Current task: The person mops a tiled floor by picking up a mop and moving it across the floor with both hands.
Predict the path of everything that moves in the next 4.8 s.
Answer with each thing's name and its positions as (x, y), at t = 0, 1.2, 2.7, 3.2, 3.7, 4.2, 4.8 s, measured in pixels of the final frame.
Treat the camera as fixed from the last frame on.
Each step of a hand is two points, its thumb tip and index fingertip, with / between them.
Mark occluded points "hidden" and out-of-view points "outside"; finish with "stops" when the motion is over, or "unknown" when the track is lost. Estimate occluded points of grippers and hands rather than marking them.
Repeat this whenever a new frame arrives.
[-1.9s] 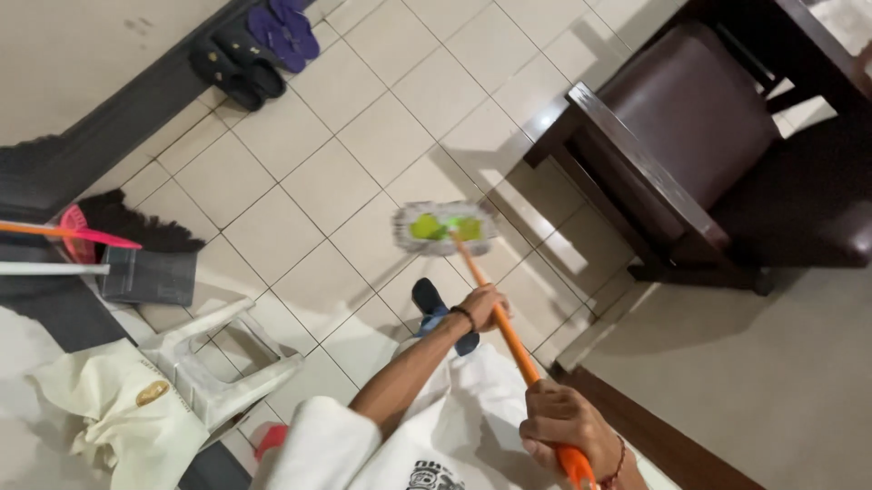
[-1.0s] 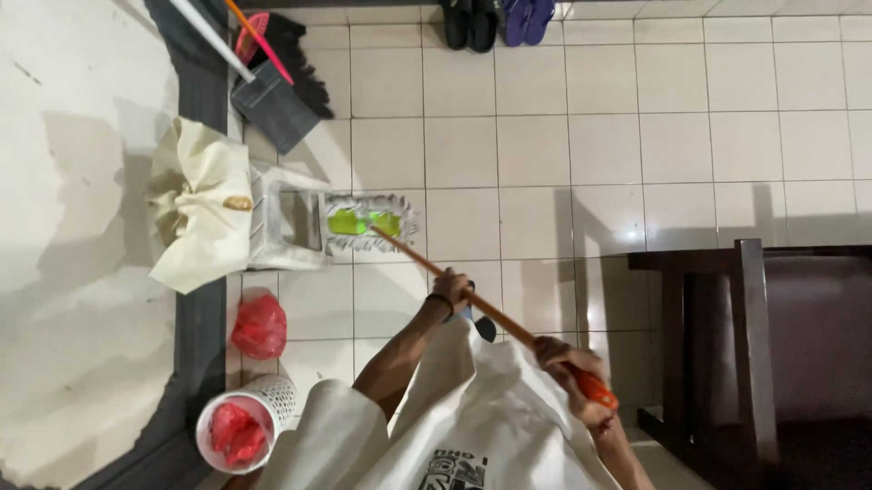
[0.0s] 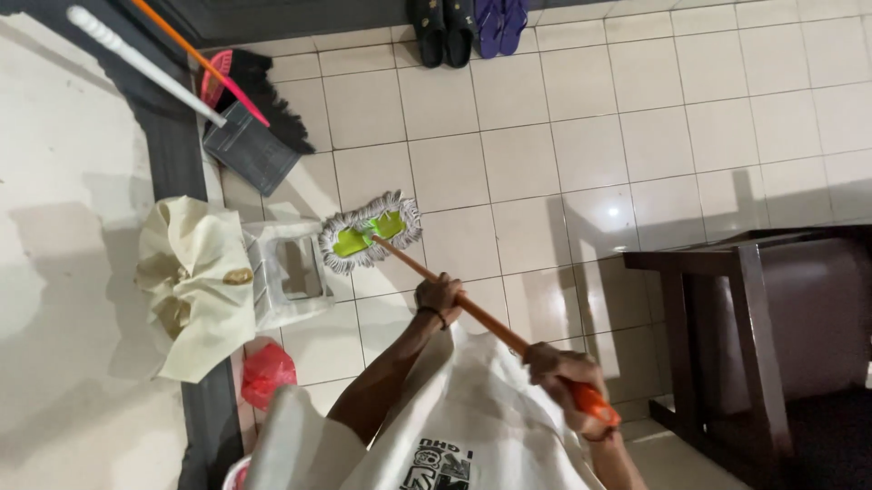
flat mop with orange handle and green head: (418, 268) (420, 225) (534, 202) (494, 177) (445, 155) (470, 171) (387, 152)
left hand: (466, 297)/(460, 295) (479, 245)/(467, 246) (550, 246)/(541, 247) (516, 233)/(515, 230) (477, 209)/(475, 201) (498, 230)/(497, 224) (436, 200)/(430, 195)
right hand: (544, 381)/(540, 393) (545, 274)/(533, 286) (584, 269)/(567, 269) (562, 234)/(552, 237) (525, 217)/(518, 237) (549, 229)/(534, 253) (467, 206)/(467, 222)

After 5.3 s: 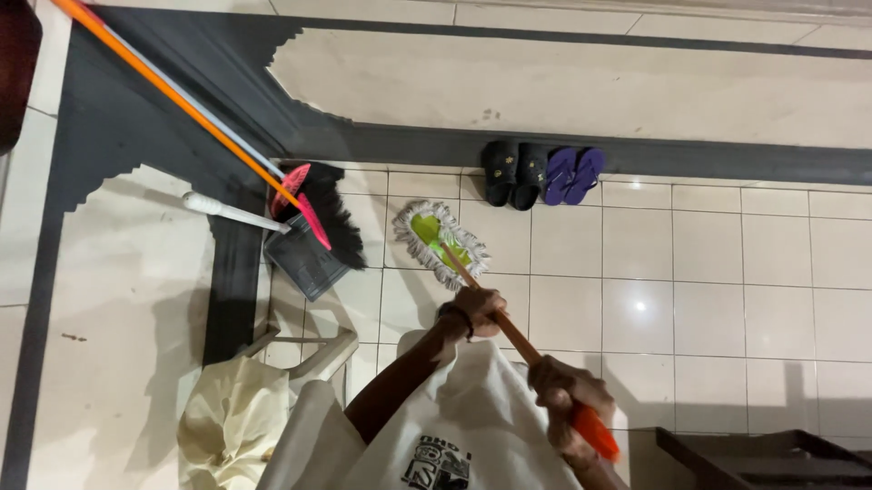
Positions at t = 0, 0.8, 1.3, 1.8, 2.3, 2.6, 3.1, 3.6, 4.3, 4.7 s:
flat mop with orange handle and green head: (469, 278) (515, 297) (497, 296) (535, 300) (563, 306) (512, 331) (633, 288) (528, 302) (651, 259) (574, 297)
left hand: (503, 319)/(495, 318) (534, 346)/(530, 344) (516, 345)/(506, 341) (553, 341)/(541, 339) (564, 342)/(556, 341) (544, 357)/(536, 357) (615, 323)/(605, 323) (537, 338)/(525, 337) (622, 310)/(609, 304) (602, 334)/(591, 336)
right hand: (560, 389)/(544, 404) (570, 418)/(572, 439) (561, 429)/(572, 439) (633, 423)/(629, 441) (676, 441)/(681, 450) (669, 422)/(675, 432) (686, 405)/(677, 414) (680, 361)/(677, 383) (715, 371)/(722, 383) (754, 347)/(749, 373)

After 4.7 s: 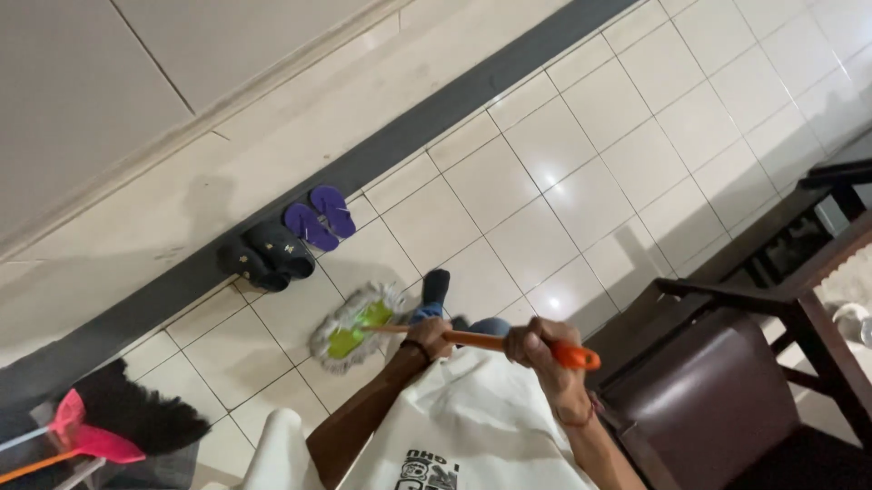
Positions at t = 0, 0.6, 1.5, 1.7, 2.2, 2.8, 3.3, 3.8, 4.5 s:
flat mop with orange handle and green head: (401, 328) (494, 231) (503, 224) (463, 257) (457, 256) (470, 260) (521, 233) (565, 296) (550, 257)
left hand: (471, 319)/(464, 324) (523, 266)/(514, 268) (527, 262)/(518, 264) (501, 286)/(493, 287) (498, 283)/(491, 286) (506, 303)/(492, 304) (525, 285)/(516, 283) (523, 354)/(514, 347) (489, 288)/(493, 286)
right hand: (531, 340)/(540, 365) (538, 352)/(542, 364) (507, 369)/(518, 370) (538, 384)/(547, 390) (541, 351)/(556, 366) (567, 339)/(565, 350) (577, 314)/(582, 333) (576, 357)/(568, 360) (509, 333)/(504, 327)

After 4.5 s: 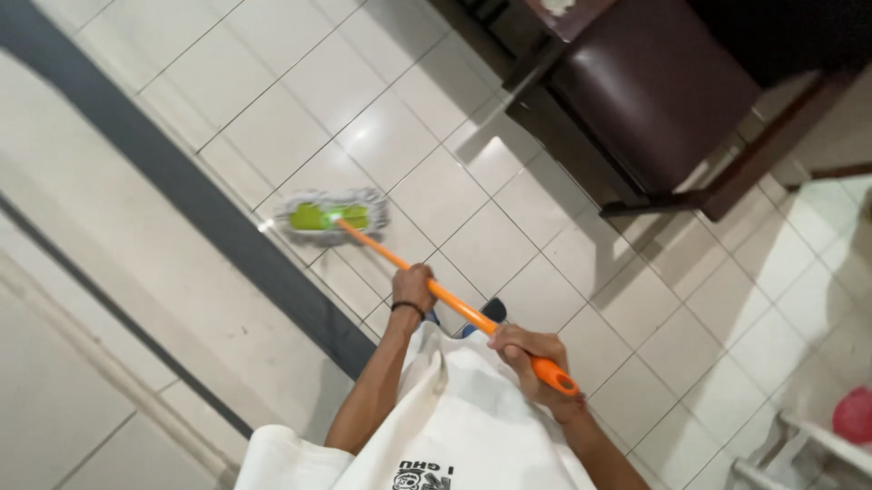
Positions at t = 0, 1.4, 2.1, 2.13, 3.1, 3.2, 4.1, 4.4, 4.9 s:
flat mop with orange handle and green head: (391, 256) (439, 213) (518, 264) (513, 257) (531, 235) (534, 233) (465, 162) (527, 175) (440, 190)
left hand: (435, 284)/(432, 280) (458, 262)/(449, 255) (496, 305)/(489, 299) (491, 302)/(486, 296) (510, 287)/(505, 285) (511, 281)/(508, 278) (478, 218)/(473, 221) (512, 232)/(506, 229) (467, 250)/(453, 247)
right hand: (503, 348)/(496, 348) (469, 324)/(466, 335) (456, 296)/(464, 283) (455, 296)/(462, 284) (477, 284)/(476, 279) (464, 264)/(466, 264) (488, 279)/(495, 293) (475, 297)/(492, 298) (534, 297)/(529, 300)

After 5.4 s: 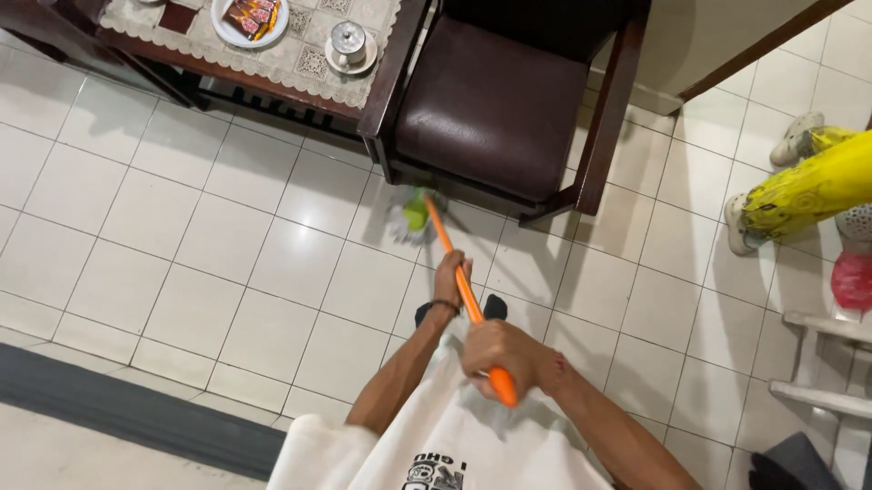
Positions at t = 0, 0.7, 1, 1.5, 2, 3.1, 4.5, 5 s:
flat mop with orange handle and green head: (446, 242) (423, 287) (475, 257) (435, 293) (493, 274) (579, 318) (558, 327) (484, 323)
left hand: (465, 258)/(463, 262) (469, 312)/(463, 314) (502, 286)/(497, 286) (470, 326)/(462, 328) (513, 307)/(506, 308) (564, 352)/(565, 349) (546, 358)/(552, 355) (500, 358)/(504, 351)
right hand: (484, 381)/(487, 375) (513, 424)/(538, 421) (499, 402)/(523, 403) (480, 440)/(498, 442) (510, 424)/(532, 427) (568, 446)/(573, 450) (567, 465)/(590, 468) (602, 461)/(611, 475)

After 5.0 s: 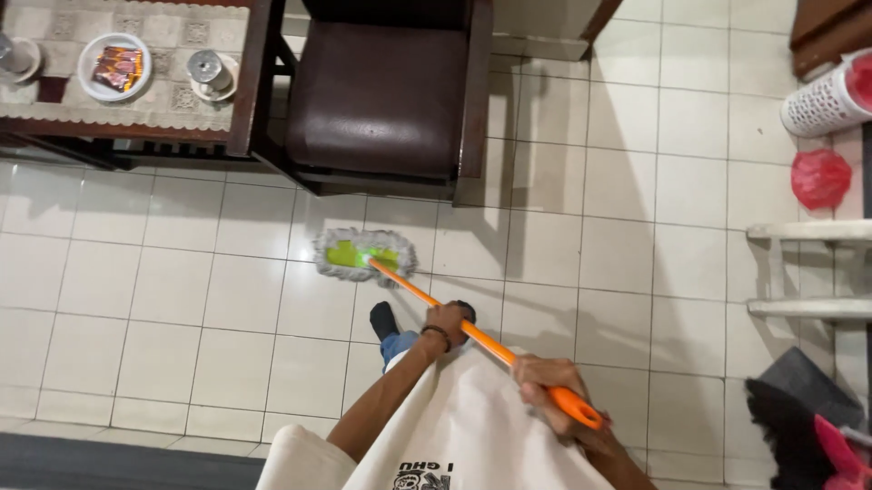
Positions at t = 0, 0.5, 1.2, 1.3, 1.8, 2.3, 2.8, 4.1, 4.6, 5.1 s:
flat mop with orange handle and green head: (422, 295) (559, 309) (411, 292) (422, 293) (501, 293) (356, 309) (341, 336) (328, 347) (343, 362) (442, 408)
left hand: (465, 330)/(469, 322) (562, 350)/(570, 346) (463, 320)/(462, 311) (475, 322)/(476, 315) (535, 332)/(544, 329) (425, 326)/(422, 319) (407, 319)/(408, 319) (364, 281)/(369, 286) (378, 295)/(377, 302) (428, 340)/(431, 342)
right hand: (525, 389)/(542, 402) (529, 414)/(553, 417) (511, 373)/(516, 385) (528, 377)/(531, 387) (498, 377)/(508, 369) (451, 358)/(458, 358) (412, 359)/(424, 359) (328, 273)/(347, 261) (375, 320)/(370, 302) (383, 360)/(404, 343)

